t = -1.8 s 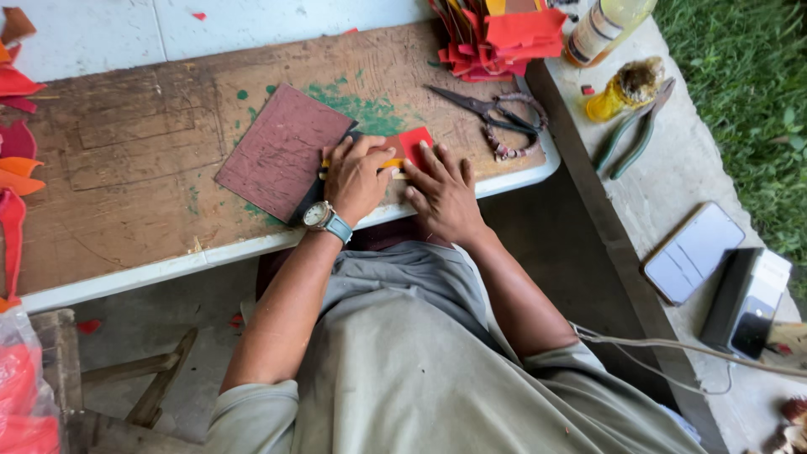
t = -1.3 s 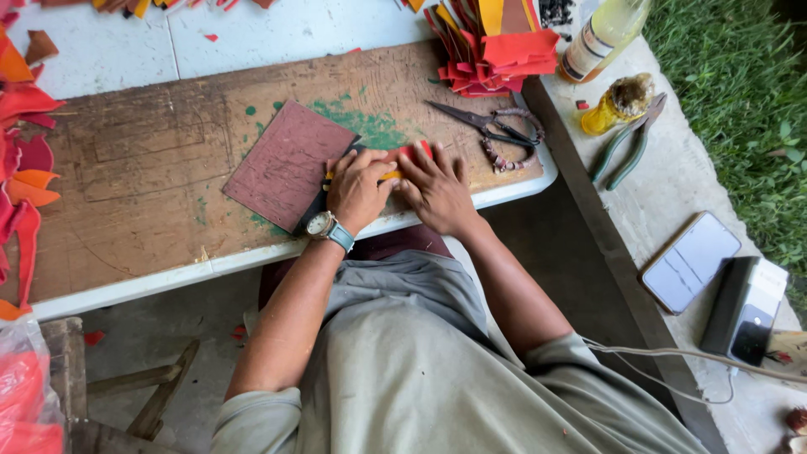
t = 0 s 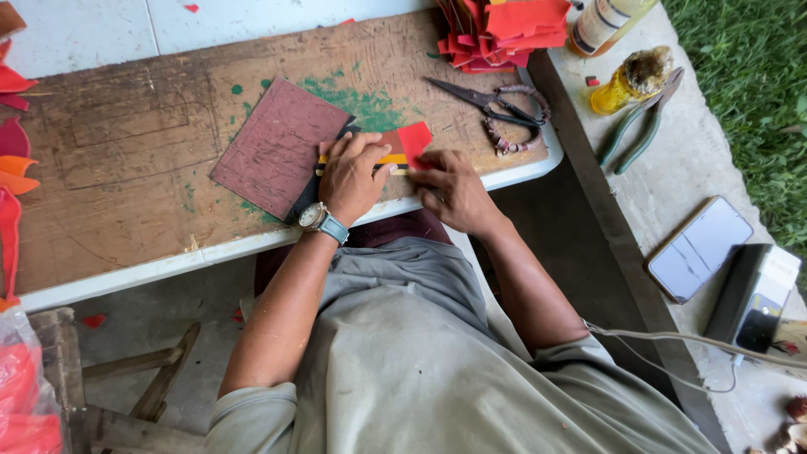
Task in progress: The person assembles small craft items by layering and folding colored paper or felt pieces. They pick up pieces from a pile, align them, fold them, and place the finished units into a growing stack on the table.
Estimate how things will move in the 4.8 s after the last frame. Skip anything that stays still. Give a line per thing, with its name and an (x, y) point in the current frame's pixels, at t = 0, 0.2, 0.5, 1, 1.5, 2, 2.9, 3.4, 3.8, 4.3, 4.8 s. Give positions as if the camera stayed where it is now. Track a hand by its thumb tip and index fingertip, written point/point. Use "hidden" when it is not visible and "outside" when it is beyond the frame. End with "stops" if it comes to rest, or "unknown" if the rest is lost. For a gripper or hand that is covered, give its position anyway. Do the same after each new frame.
striped leather piece with black stripe and red end: (388, 150) (387, 148) (386, 150) (363, 143) (370, 100) (352, 85) (368, 91) (352, 105) (361, 113) (328, 123) (361, 139)
left hand: (389, 166)/(386, 147) (390, 168)/(386, 148) (390, 177)/(389, 156) (384, 219)/(379, 207) (371, 138)/(377, 138) (367, 153)/(374, 134) (360, 143)/(367, 127) (346, 159)/(351, 142) (300, 146)/(313, 140) (355, 153)/(341, 159) (370, 170)/(353, 133)
right hand: (423, 197)/(412, 176) (420, 192)/(417, 166) (421, 177)/(422, 167) (406, 166)/(414, 129) (418, 156)/(425, 117) (388, 156)/(394, 127) (383, 155)/(384, 144) (375, 164)/(375, 149) (380, 159)/(382, 144) (404, 152)/(406, 145) (393, 159)/(395, 155)

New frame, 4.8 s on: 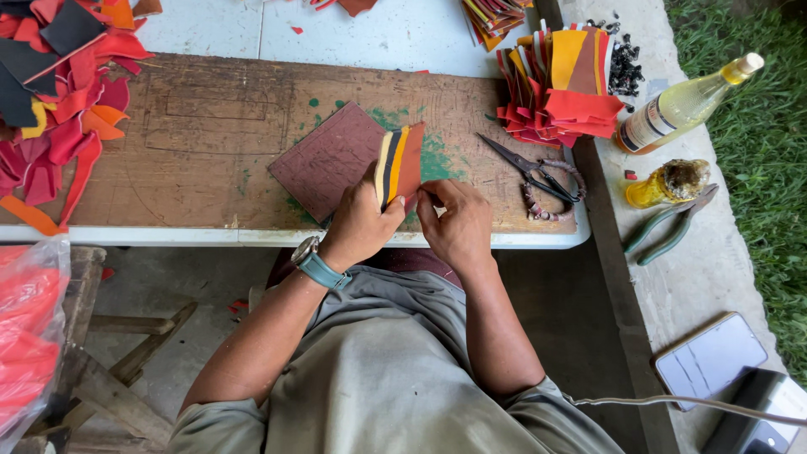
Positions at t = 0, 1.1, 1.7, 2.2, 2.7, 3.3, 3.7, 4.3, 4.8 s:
striped leather piece with black stripe and red end: (400, 168) (388, 172) (603, 71) (615, 95) stops
small yellow glue jar: (652, 189) (652, 189) (652, 189) (652, 189) (691, 196) (459, 214) (377, 182) (433, 188) (447, 200)
glue-crusted jar lid: (685, 179) (685, 179) (685, 179) (685, 179) (731, 187) (470, 207) (653, 179) (506, 219) (496, 221)
maroon square mat with black underlayer: (330, 161) (330, 161) (347, 158) (375, 150) (313, 130) (275, 147) stops
left hand: (400, 197)/(394, 162) (384, 176)/(384, 172) (364, 187)/(364, 180) (382, 205)/(357, 155) (331, 191)/(295, 140) (467, 255)/(465, 225) (336, 153)/(394, 159) (447, 214)/(440, 169) (456, 226)/(446, 177)
right hand: (423, 193)/(426, 190) (419, 208)/(425, 171) (611, 97)/(607, 88) (605, 163)/(650, 136) (702, 181)/(742, 182) (443, 222)/(462, 199) (652, 184)/(672, 149) (491, 227)/(516, 186) (477, 233)/(513, 195)

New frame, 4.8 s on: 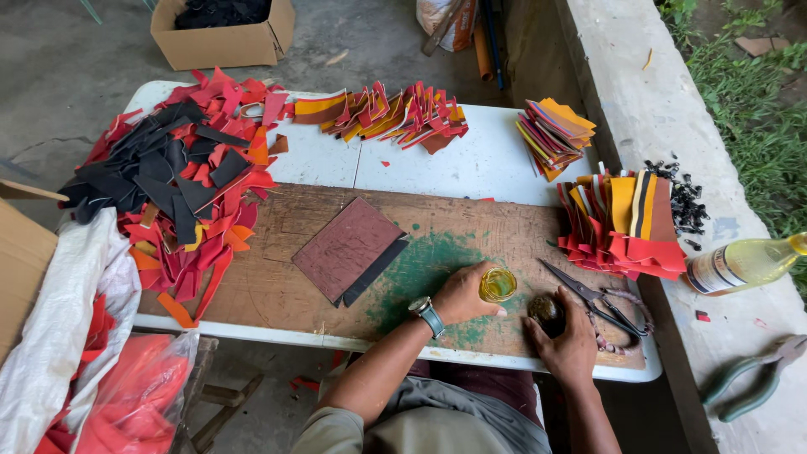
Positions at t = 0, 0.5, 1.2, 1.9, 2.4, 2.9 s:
brown, yellow and white leather piece with red end: hidden hidden (343, 113) (330, 112) (353, 181) (446, 327)
left hand: (505, 312)/(496, 265) (384, 216)/(375, 207) (358, 120)/(340, 108) (319, 114)/(318, 112) (328, 150)/(333, 150) (398, 281)/(420, 270)
right hand: (526, 320)/(561, 286) (530, 325)/(563, 293) (534, 325)/(561, 295) (536, 324)/(560, 296) (550, 320)/(589, 289) (468, 319)/(478, 309)

